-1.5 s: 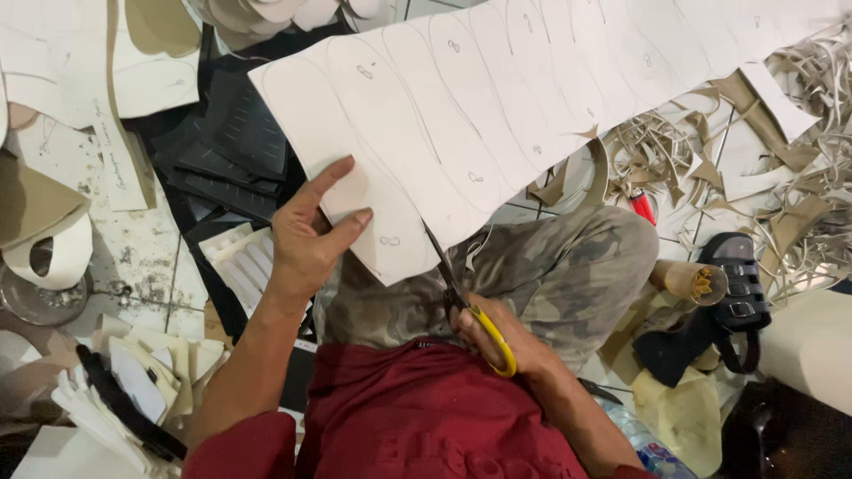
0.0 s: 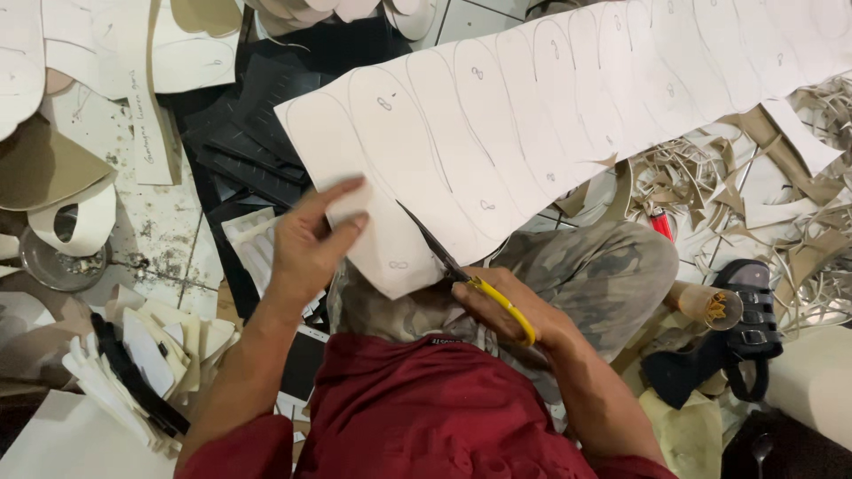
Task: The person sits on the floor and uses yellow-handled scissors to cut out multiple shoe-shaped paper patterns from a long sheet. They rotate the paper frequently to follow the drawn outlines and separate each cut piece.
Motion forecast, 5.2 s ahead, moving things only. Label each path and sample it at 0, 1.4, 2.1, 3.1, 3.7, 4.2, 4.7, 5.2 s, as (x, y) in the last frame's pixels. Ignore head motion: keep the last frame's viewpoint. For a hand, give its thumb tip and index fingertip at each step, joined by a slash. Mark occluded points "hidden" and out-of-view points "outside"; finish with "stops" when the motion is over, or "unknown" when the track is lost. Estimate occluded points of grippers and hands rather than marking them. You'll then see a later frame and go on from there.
yellow-handled scissors: (466, 277) (445, 295) (427, 270) (489, 276) (490, 282) (490, 282) (514, 303) (514, 317)
long white sheet with drawn sole outlines: (559, 113) (583, 101) (583, 101) (634, 107) stops
white sole-shaped paper cutout: hidden (379, 260) (371, 257) (411, 176) (448, 188) (449, 194) (464, 217) (469, 221)
left hand: (366, 224)/(357, 180) (379, 239)/(351, 179) (377, 250)/(350, 184) (429, 227)/(410, 150) (449, 242)/(453, 178) (452, 241)/(456, 176) (463, 223)/(475, 153) (464, 222)/(466, 152)
right hand: (460, 285)/(482, 310) (428, 293)/(432, 323) (414, 270)/(424, 313) (486, 299)/(465, 310) (472, 292)/(457, 259) (480, 286)/(468, 291) (503, 301)/(470, 254) (489, 289)/(465, 274)

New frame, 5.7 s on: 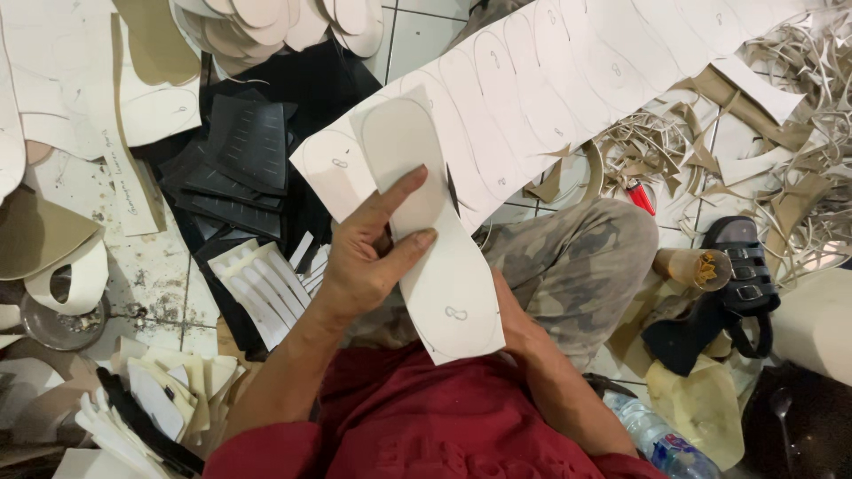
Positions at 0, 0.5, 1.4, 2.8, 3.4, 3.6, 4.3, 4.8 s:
yellow-handled scissors: (453, 193) (463, 261) (477, 267) (495, 254) (519, 242) (534, 226) (569, 217) (622, 218)
white sole-shaped paper cutout: (429, 226) (420, 253) (435, 256) (397, 268) (386, 290) (406, 304) (427, 255) (464, 146)
left hand: (426, 235)/(413, 167) (414, 223)/(401, 162) (431, 235)/(421, 189) (408, 249)/(422, 209) (401, 274)/(432, 222) (436, 282)/(467, 211) (405, 226)/(439, 188) (387, 210)/(401, 162)
right hand: (466, 279)/(449, 273) (463, 268)/(436, 264) (466, 267)/(451, 277) (488, 270)/(498, 278) (510, 260)/(506, 274) (491, 249)/(491, 265) (521, 230)/(514, 234) (567, 209)/(557, 210)

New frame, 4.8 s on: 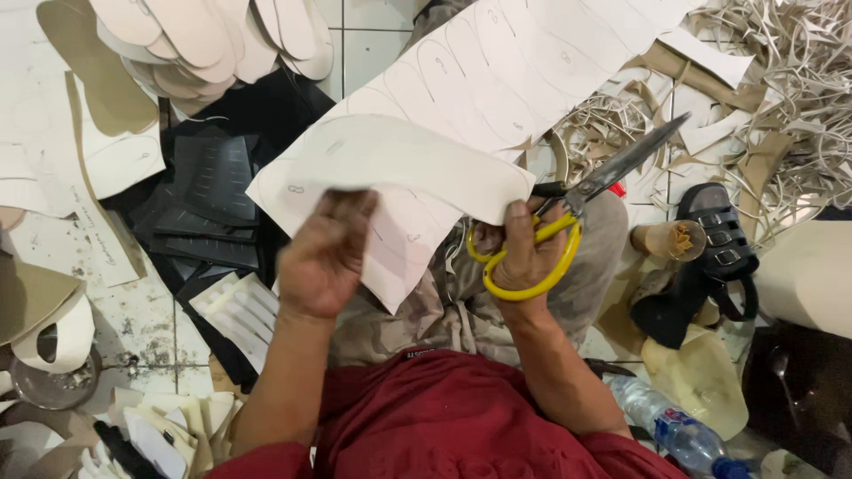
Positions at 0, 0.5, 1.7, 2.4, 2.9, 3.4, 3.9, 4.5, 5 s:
yellow-handled scissors: (570, 206) (484, 231) (468, 253) (473, 261) (461, 258) (467, 264) (462, 270) (467, 273) (471, 274)
white sole-shaped paper cutout: (406, 157) (367, 158) (366, 163) (348, 144) (337, 134) (344, 132) (335, 138) (359, 152) (375, 174)
left hand: (340, 230)/(349, 181) (436, 216)/(423, 181) (456, 216)/(444, 174) (423, 211)/(412, 165) (413, 207)/(381, 149) (406, 214)/(382, 147) (381, 193)/(356, 128) (408, 215)/(384, 148) (405, 214)/(387, 149)
right hand: (516, 204)/(508, 206) (482, 267)/(437, 262) (454, 262)/(439, 271) (465, 269)/(460, 278) (457, 270)/(437, 271) (463, 275)/(459, 288) (458, 281)/(459, 292) (458, 274)/(449, 287) (450, 276)/(431, 256)

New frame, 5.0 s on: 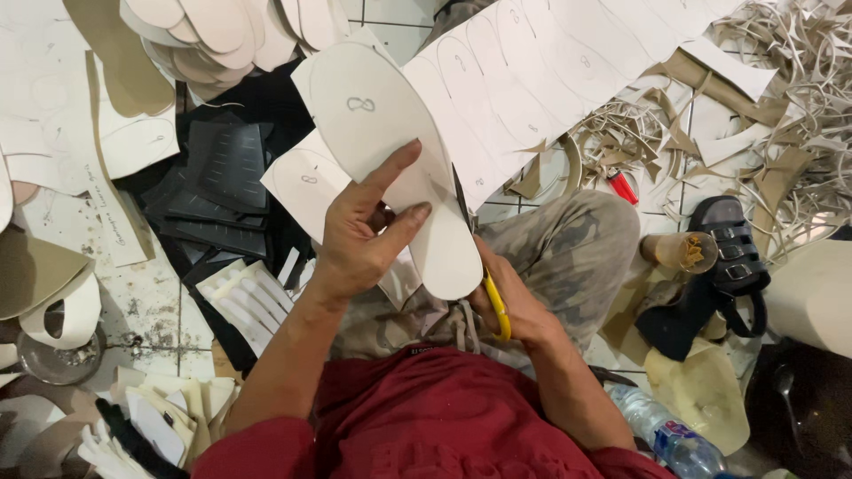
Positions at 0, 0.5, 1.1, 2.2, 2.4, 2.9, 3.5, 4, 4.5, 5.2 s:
yellow-handled scissors: (483, 273) (488, 290) (477, 242) (482, 244) (481, 240) (487, 238) (496, 244) (504, 249) (561, 213) (470, 245)
white sole-shaped paper cutout: (394, 166) (402, 179) (413, 188) (417, 202) (417, 219) (424, 228) (413, 233) (398, 242) (413, 263) (335, 178)
left hand: (422, 208)/(408, 142) (433, 218)/(422, 147) (423, 218)/(425, 177) (418, 214)/(416, 164) (427, 224)/(429, 168) (432, 231)/(435, 178) (420, 237)/(430, 183) (404, 243)/(422, 189) (363, 195)/(422, 179) (434, 195)/(419, 164)
right hand: (462, 273)/(443, 252) (463, 288)/(448, 255) (474, 255)/(463, 279) (479, 252)/(473, 267) (474, 254)/(453, 230) (486, 248)/(456, 244) (495, 246)/(481, 266) (503, 259)/(509, 271) (509, 214)/(505, 232) (460, 270)/(437, 261)

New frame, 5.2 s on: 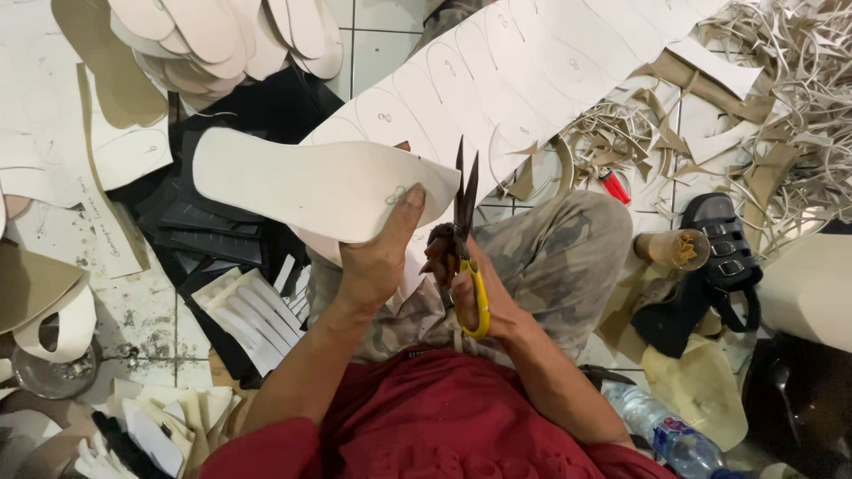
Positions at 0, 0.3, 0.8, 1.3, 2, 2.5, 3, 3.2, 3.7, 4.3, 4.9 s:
yellow-handled scissors: (463, 247) (459, 246) (464, 247) (470, 253) (487, 268) (482, 261) (488, 264) (497, 253) (491, 234) (516, 208) (487, 239)
white sole-shaped paper cutout: (326, 184) (340, 189) (342, 205) (331, 177) (328, 164) (348, 163) (350, 164) (359, 168) (402, 180) (190, 19) hidden
left hand: (425, 199)/(410, 168) (429, 199)/(419, 175) (444, 199)/(416, 169) (446, 208)/(409, 178) (423, 220)/(404, 164) (437, 241)/(425, 184) (424, 244)/(420, 188) (426, 254)/(421, 196) (400, 232)/(377, 170) (176, 79)/(94, 64) (383, 277)/(383, 249)
right hand: (453, 272)/(431, 264) (444, 271)/(427, 255) (455, 263)/(434, 266) (462, 259)/(452, 263) (475, 286)/(483, 295) (471, 271)/(476, 272) (481, 272)/(488, 278) (494, 255)/(492, 276) (464, 253)/(470, 261) (491, 214)/(496, 219) (467, 245)/(474, 253)

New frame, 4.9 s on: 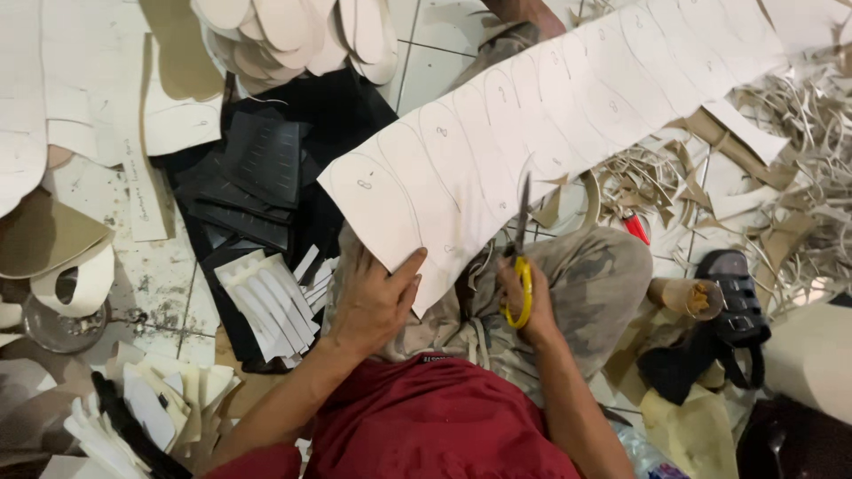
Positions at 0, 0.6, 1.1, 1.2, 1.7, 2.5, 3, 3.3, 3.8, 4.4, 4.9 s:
yellow-handled scissors: (518, 259) (473, 306) (468, 303) (467, 305) (457, 295) (462, 301) (472, 334) (475, 345) (457, 363) (461, 344) (435, 271)
long white sheet with drawn sole outlines: (559, 113) (537, 96) (528, 117) (527, 122) (527, 123) (532, 123) (536, 125) (535, 129) stops
left hand: (420, 278)/(426, 251) (406, 213)/(374, 127) (406, 237)/(383, 160) (394, 232)/(376, 158) (392, 239)/(369, 167) (400, 252)/(375, 180) (380, 241)/(358, 179) (385, 253)/(364, 196) (390, 259)/(366, 205) (381, 247)/(354, 195) (382, 256)/(356, 198)
right hand: (498, 262)/(503, 272) (481, 323)/(457, 331) (461, 309)/(475, 327) (459, 312)/(477, 330) (448, 303)/(462, 321) (438, 294)/(450, 313) (440, 319)/(443, 337) (435, 318)/(430, 322) (433, 297)/(428, 303) (424, 306)/(419, 313) (434, 277)/(426, 309)

